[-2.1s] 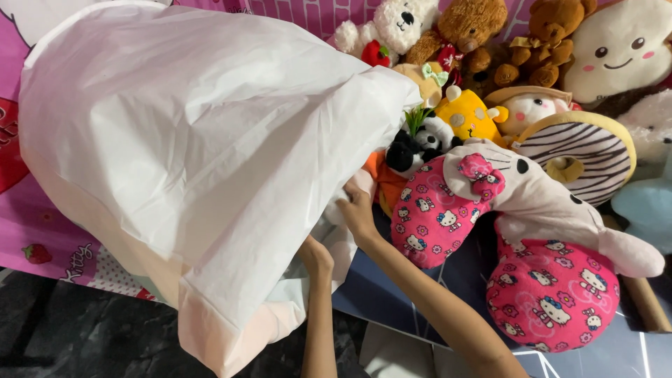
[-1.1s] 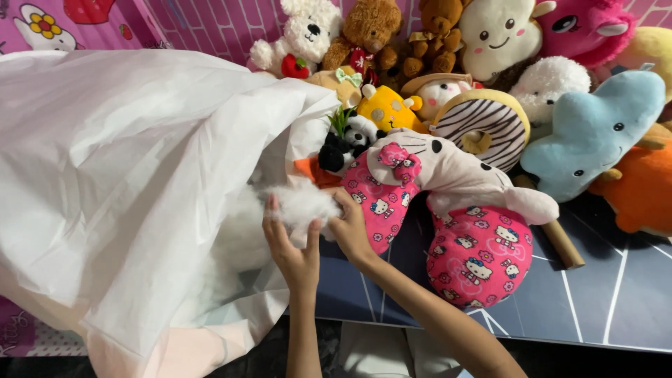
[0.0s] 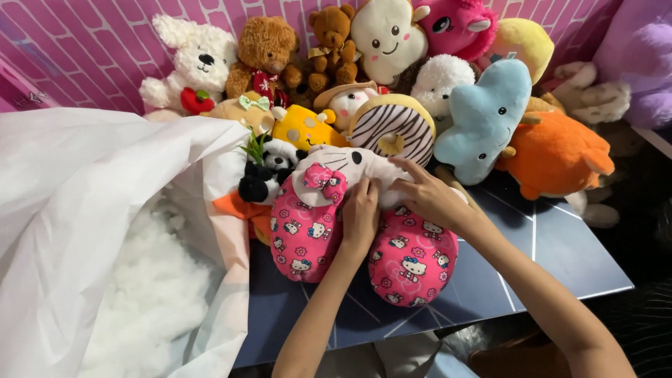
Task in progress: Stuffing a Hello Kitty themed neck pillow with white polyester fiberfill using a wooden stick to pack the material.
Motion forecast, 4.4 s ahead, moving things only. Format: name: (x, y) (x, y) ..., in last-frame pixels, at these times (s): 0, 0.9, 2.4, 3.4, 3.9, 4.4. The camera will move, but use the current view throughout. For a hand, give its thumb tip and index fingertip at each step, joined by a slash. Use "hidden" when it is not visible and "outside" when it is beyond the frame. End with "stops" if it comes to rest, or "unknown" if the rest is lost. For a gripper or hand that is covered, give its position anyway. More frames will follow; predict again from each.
pink Hello Kitty neck pillow: (370, 184) (362, 194) (362, 193) (355, 193) (360, 194) (366, 199)
clump of white fiberfill: (390, 189) (370, 197) hidden hidden hidden hidden
left hand: (373, 203)/(375, 185) (372, 215)/(370, 175) (364, 201)/(365, 168) (371, 214)/(370, 175) (370, 208)/(376, 173) (364, 209)/(373, 183)
right hand: (407, 200)/(394, 188) (390, 198)/(385, 179) (382, 205)/(385, 190) (391, 193)/(388, 186) (393, 198)/(395, 189) (466, 193)/(469, 177)

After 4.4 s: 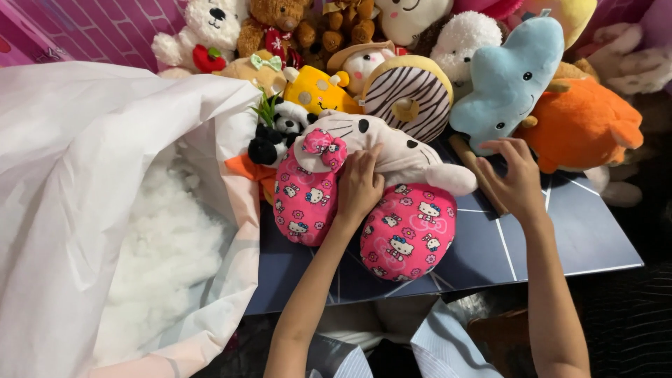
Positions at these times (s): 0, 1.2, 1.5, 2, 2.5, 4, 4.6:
pink Hello Kitty neck pillow: (376, 163) (374, 152) (370, 150) stops
brown tube-shaped stick: (480, 176) (472, 142) (421, 168) (410, 181) (442, 179) (432, 183) (412, 163)
left hand: (373, 173)/(383, 146) (362, 164)/(379, 143) (365, 159)/(372, 143) (376, 170)/(373, 164) (384, 169)/(378, 156) (376, 150)/(375, 146) (374, 157)/(373, 153)
right hand: (478, 159)/(482, 143) (499, 141)/(511, 126) (424, 177)/(437, 153) (410, 198)/(409, 184) (461, 193)/(474, 175) (438, 204)/(450, 188) (410, 176)/(418, 157)

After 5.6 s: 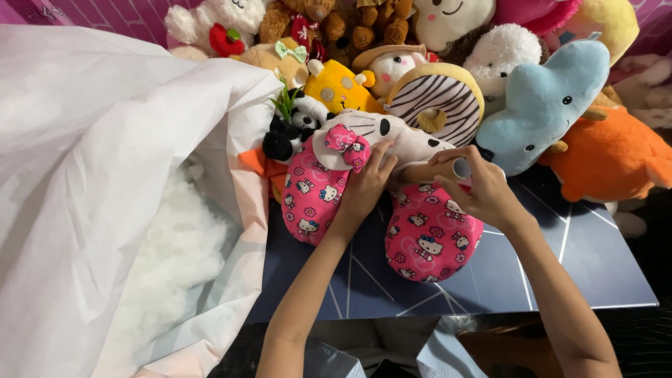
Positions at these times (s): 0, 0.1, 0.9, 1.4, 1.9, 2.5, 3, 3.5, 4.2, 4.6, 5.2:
brown tube-shaped stick: (430, 172) (441, 174) (437, 189) (453, 184) (467, 189) (464, 196) (455, 199) (461, 199) (441, 186) (450, 195) (449, 193)
left hand: (391, 160)/(391, 161) (394, 157)/(393, 157) (385, 175)/(389, 158) (391, 159)/(388, 155) (406, 170)/(408, 166) (406, 169)/(408, 168) (411, 169)/(415, 166) (410, 171)/(412, 171) (409, 167)/(415, 164) stops
right hand: (431, 180)/(441, 159) (448, 181)/(457, 161) (437, 203)/(448, 184) (454, 197)/(470, 175) (469, 200)/(485, 182) (454, 207)/(466, 193) (446, 209)/(454, 200) (453, 211)/(453, 204) (430, 194)/(441, 180) (442, 203)/(453, 187) (436, 203)/(449, 190)

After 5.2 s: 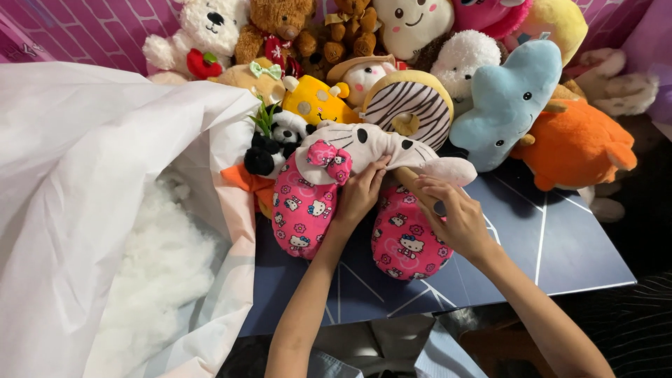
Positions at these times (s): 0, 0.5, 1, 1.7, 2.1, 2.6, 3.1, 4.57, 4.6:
brown tube-shaped stick: (419, 190) (429, 195) (519, 202) (470, 202) (471, 220) stops
left hand: (385, 169)/(389, 166) (386, 169)/(389, 167) (383, 176)/(390, 167) (383, 198)/(390, 187) (286, 219)/(284, 209) (154, 278)/(139, 262) (150, 276)/(131, 272) (207, 218)/(174, 213) (211, 218)/(175, 212)
right hand: (410, 201)/(420, 188) (424, 209)/(431, 200) (544, 226)/(577, 209) (463, 232)/(465, 207) (514, 198)/(519, 183) (216, 256)/(187, 231) (194, 253)/(182, 245) (200, 228)/(194, 202) (201, 229)/(195, 203)

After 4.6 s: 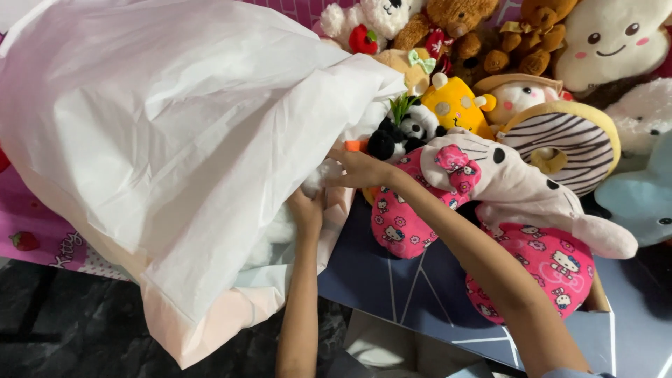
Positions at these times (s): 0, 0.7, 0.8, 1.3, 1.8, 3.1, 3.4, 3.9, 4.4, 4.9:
clump of white fiberfill: (320, 175) (332, 161) (333, 162) (333, 160) (319, 165) (445, 129) (584, 146) (536, 214) (528, 216) (510, 197)
left hand: (324, 182)/(298, 164) (313, 181)/(300, 161) (310, 181)/(300, 161) (337, 177)/(305, 164) (320, 182)/(301, 167) (341, 183)/(341, 169) (436, 189)/(438, 183) (516, 202)/(515, 201) (513, 196)/(514, 191) (528, 212)/(519, 178)
right hand: (319, 188)/(319, 163) (352, 160)/(337, 138) (354, 160)/(340, 140) (346, 158)/(348, 141) (337, 172)/(341, 151) (458, 139)/(464, 96) (600, 163)/(601, 122) (554, 236)/(533, 203) (545, 231)/(532, 221) (517, 206)/(546, 190)

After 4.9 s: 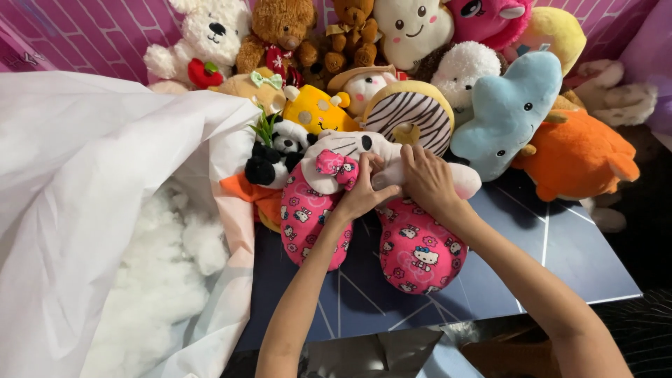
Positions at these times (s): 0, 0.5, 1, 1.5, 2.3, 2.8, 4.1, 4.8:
brown tube-shaped stick: (476, 229) (476, 229) (476, 229) (476, 229) (476, 229) (504, 205) (451, 206) (451, 215)
left hand: (398, 188)/(382, 161) (381, 185)/(382, 165) (379, 189)/(383, 164) (386, 187)/(387, 161) (394, 185)/(393, 161) (390, 196)/(394, 163) (396, 188)/(404, 174) (392, 176)/(393, 167)
right hand: (397, 183)/(412, 160) (411, 192)/(406, 183) (410, 188)/(410, 169) (420, 183)/(415, 167) (470, 184)/(471, 160) (488, 209)/(503, 193) (447, 220)/(448, 208) (450, 230)/(453, 224)

